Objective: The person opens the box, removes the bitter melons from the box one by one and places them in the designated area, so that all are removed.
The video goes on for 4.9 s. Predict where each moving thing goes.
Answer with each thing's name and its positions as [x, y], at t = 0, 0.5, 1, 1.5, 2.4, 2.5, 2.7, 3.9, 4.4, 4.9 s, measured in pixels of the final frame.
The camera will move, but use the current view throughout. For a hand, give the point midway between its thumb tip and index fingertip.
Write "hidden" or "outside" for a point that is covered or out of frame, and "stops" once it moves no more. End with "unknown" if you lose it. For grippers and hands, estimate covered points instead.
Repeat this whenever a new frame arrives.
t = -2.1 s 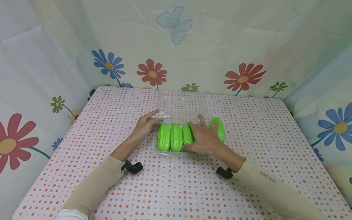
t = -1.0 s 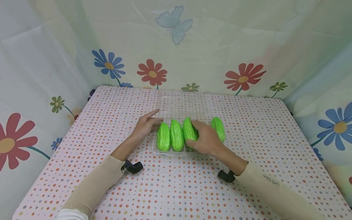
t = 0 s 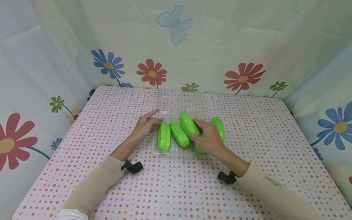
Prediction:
green bitter melon: [190, 126] [193, 123] [198, 120] [206, 118] [217, 118] [219, 118] [221, 118] [230, 124] [230, 125] [230, 128]
right hand: [200, 126] [204, 124] [210, 121] [217, 119] [228, 118] [230, 118] [233, 119] [242, 123] [242, 125] [243, 127]

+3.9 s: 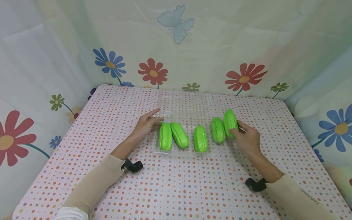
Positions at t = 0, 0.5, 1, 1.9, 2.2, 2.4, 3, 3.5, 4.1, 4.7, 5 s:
green bitter melon: [230, 124] [230, 126] [231, 128] [231, 130] [232, 130] stops
right hand: [243, 123] [243, 125] [243, 128] [244, 128] [243, 126] [243, 125] [244, 118] [236, 117] [219, 121] [206, 125] [200, 124]

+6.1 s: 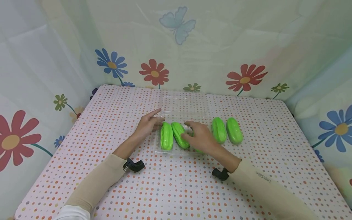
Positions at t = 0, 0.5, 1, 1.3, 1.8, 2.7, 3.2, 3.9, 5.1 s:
green bitter melon: [180, 135] [179, 135] [178, 135] [178, 132] [178, 127] [191, 124] [203, 122] [221, 119] [243, 120]
right hand: [191, 128] [186, 131] [185, 130] [187, 126] [187, 121] [200, 119] [213, 117] [232, 114] [255, 116]

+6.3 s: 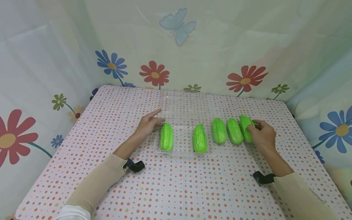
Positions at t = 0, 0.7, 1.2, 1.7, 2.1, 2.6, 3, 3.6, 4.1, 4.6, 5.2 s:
right hand: [260, 123] [258, 125] [255, 125] [251, 126] [252, 125] [255, 122] [251, 116] [223, 116] [206, 121] [190, 128] [180, 135]

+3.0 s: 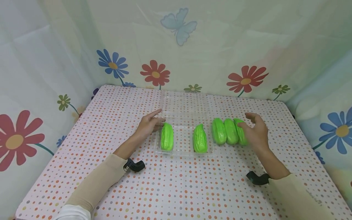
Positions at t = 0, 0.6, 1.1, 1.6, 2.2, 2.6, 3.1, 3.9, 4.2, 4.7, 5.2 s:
green bitter melon: [167, 137] [167, 137] [167, 137] [167, 137] [167, 137] [165, 137] [166, 137] [167, 137] [169, 135] [174, 133] [182, 124]
right hand: [252, 116] [224, 117] [207, 121] [190, 128] [180, 135] [176, 133] [175, 133] [174, 133] [176, 131] [180, 127] [189, 118]

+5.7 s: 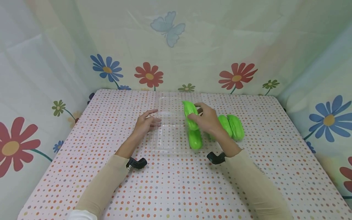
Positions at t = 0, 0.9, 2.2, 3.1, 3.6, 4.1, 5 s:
green bitter melon: [191, 116] [219, 115] [247, 120] [246, 127] [245, 128] stops
right hand: [199, 110] [228, 110] [258, 113] [256, 121] [255, 122] [255, 122] [249, 109]

